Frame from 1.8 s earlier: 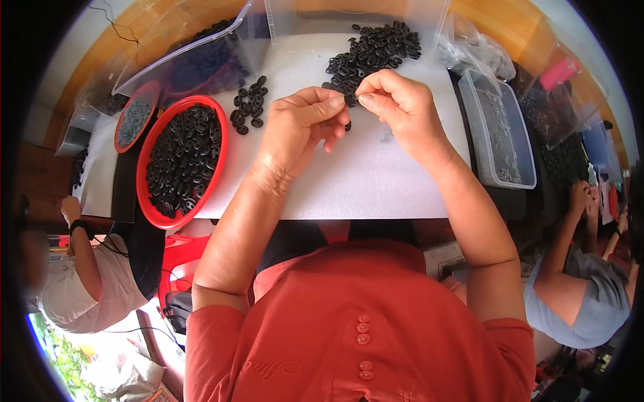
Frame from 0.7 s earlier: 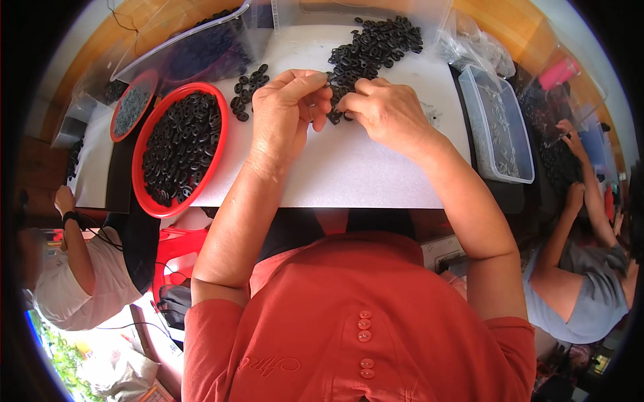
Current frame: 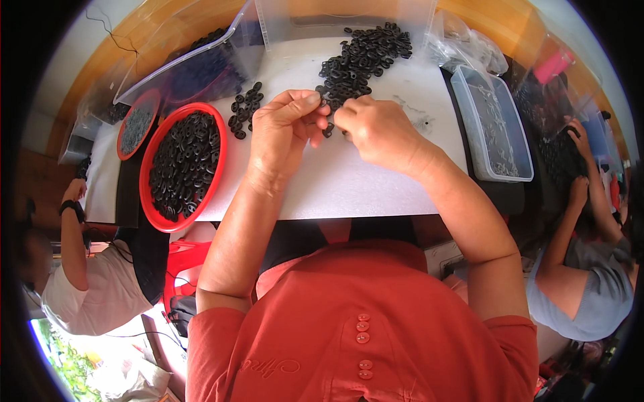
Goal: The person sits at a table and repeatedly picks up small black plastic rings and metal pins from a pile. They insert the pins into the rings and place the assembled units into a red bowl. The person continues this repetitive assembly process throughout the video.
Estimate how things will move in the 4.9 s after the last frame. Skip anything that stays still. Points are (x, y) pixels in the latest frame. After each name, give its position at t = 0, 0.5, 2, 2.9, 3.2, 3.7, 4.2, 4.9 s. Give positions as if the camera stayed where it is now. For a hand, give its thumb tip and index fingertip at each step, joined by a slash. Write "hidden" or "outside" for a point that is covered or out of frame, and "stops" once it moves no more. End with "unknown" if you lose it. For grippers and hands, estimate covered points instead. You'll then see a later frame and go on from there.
black oval plastic ring: (346, 134) (347, 92) (347, 110) (340, 117) (339, 118) hidden hidden hidden
left hand: (313, 95)/(316, 98) (328, 101)/(328, 102) (354, 125)/(348, 97) (351, 131)/(341, 112) (351, 125)/(339, 116) (197, 128)/(195, 109) (362, 138)/(364, 136) (359, 105)/(358, 110)
right hand: (348, 130)/(347, 126) (354, 91)/(351, 85) (355, 103)/(349, 90) (350, 109)/(350, 125) (348, 109)/(349, 127) (397, 51)/(392, 62) (394, 56)/(393, 66) (367, 96)/(373, 101)

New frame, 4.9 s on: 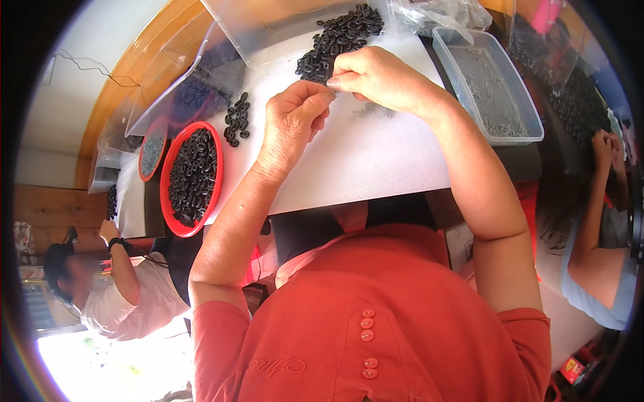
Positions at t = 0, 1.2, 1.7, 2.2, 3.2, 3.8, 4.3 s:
left hand: (328, 94)/(331, 98) (331, 96)/(333, 92) (321, 91)/(324, 93) (301, 99)/(311, 104) (288, 132)/(283, 125) (281, 129)/(280, 130) (286, 161)/(292, 159)
right hand: (336, 83)/(345, 86) (342, 95)/(348, 96) (328, 82)/(335, 89) (317, 88)/(311, 87) (319, 88)/(317, 84) (306, 85)/(310, 81) (307, 85)/(309, 81)

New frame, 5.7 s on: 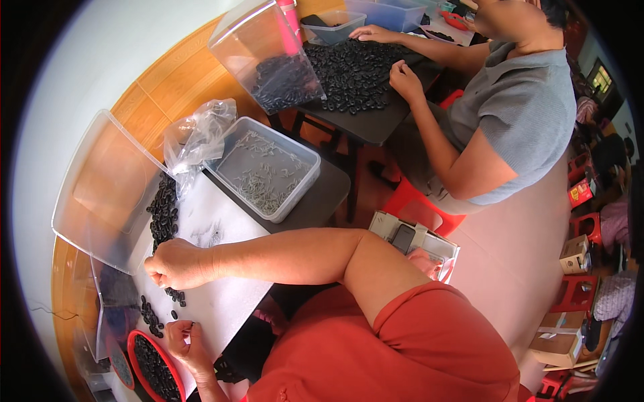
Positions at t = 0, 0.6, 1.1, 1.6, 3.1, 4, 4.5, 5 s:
right hand: (163, 283)/(163, 281) (165, 282)/(164, 279) (167, 284)/(164, 279) (168, 280)/(167, 277) (173, 278)/(174, 274) stops

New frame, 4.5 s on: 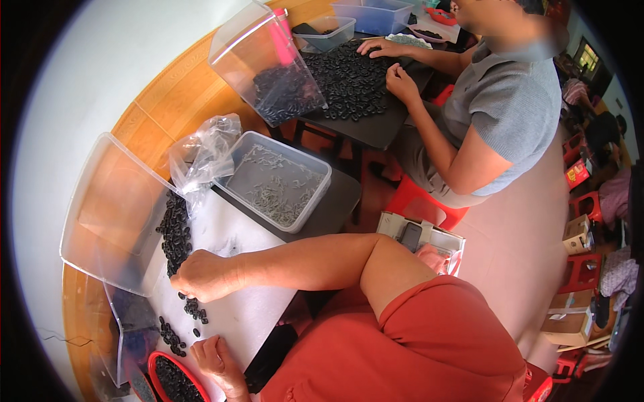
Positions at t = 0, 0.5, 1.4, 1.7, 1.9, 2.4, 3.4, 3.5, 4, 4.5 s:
left hand: (219, 344)/(218, 340) (217, 349)/(217, 347) (213, 349)/(212, 349) (201, 332)/(201, 328) (197, 325)/(198, 321) (197, 319)/(201, 316) (205, 324)/(204, 320) (204, 329)/(203, 325) (202, 323)/(202, 318) (200, 319)/(203, 316)
right hand: (192, 296)/(192, 291) (195, 296)/(193, 292) (194, 295)/(193, 291) (193, 290)/(191, 288) (189, 299)/(188, 298) (197, 311)/(195, 309) (203, 318)/(197, 316) (203, 324)/(199, 320) (199, 314)/(199, 311) (201, 313)/(201, 308)

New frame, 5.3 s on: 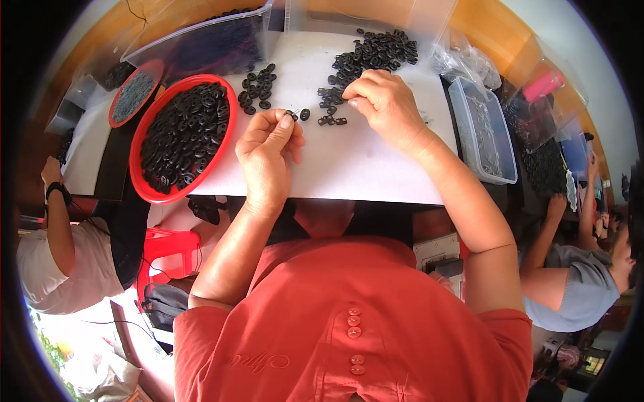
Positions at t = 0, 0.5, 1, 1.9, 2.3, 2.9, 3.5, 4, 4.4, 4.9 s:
black oval plastic ring: (305, 115) (302, 116) (319, 131) (322, 109) (350, 90) (352, 96) (348, 98) (353, 107) (354, 107) (347, 108)
small black plastic insert: (292, 116) (284, 113) (296, 84) (314, 83) (329, 91) (337, 100) hidden hidden hidden hidden
left hand: (284, 117)/(290, 118) (278, 116)/(282, 115) (290, 87)/(302, 89) (306, 85)/(314, 92) (325, 95)/(331, 98) (334, 102)/(337, 105) (346, 112)/(344, 91) (354, 119)/(350, 99) (357, 121)/(348, 104) (347, 119)/(337, 105)
right hand: (353, 103)/(349, 100) (310, 113)/(307, 111) (329, 128)/(323, 119) (330, 111)/(329, 109) (357, 91)/(353, 95) (357, 95)/(355, 100) (354, 97)/(353, 107) (359, 102)/(358, 113) (360, 102)/(356, 117) (354, 102)/(353, 115)

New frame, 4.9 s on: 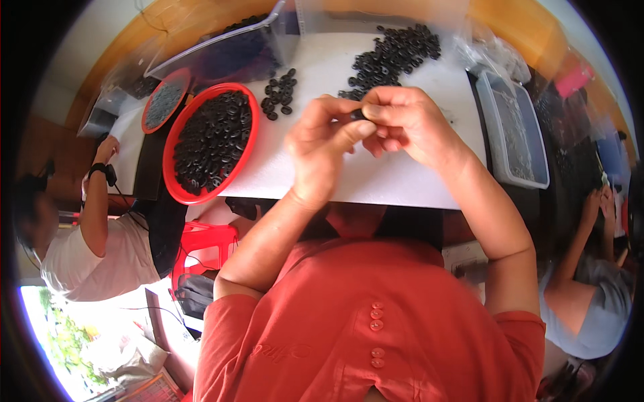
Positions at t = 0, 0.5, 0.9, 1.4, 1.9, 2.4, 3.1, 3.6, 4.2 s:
small metal pin: hidden hidden hidden (388, 130) hidden hidden (335, 127) (357, 124) (354, 91)
left hand: (363, 123)/(352, 110) (319, 142)/(318, 134) (384, 159)/(384, 155) (380, 128)/(384, 138) (346, 132)/(343, 137) (335, 125)/(332, 121) (330, 131)/(328, 125) (351, 129)/(353, 121) (353, 100)/(348, 81)
right hand: (369, 107)/(369, 120) (392, 89)/(394, 92) (410, 111)/(411, 112) (397, 132)/(392, 127) (398, 128)/(404, 128) (399, 125)/(402, 127) (396, 127)/(397, 127) (396, 124)/(398, 125) (364, 91)/(367, 89)

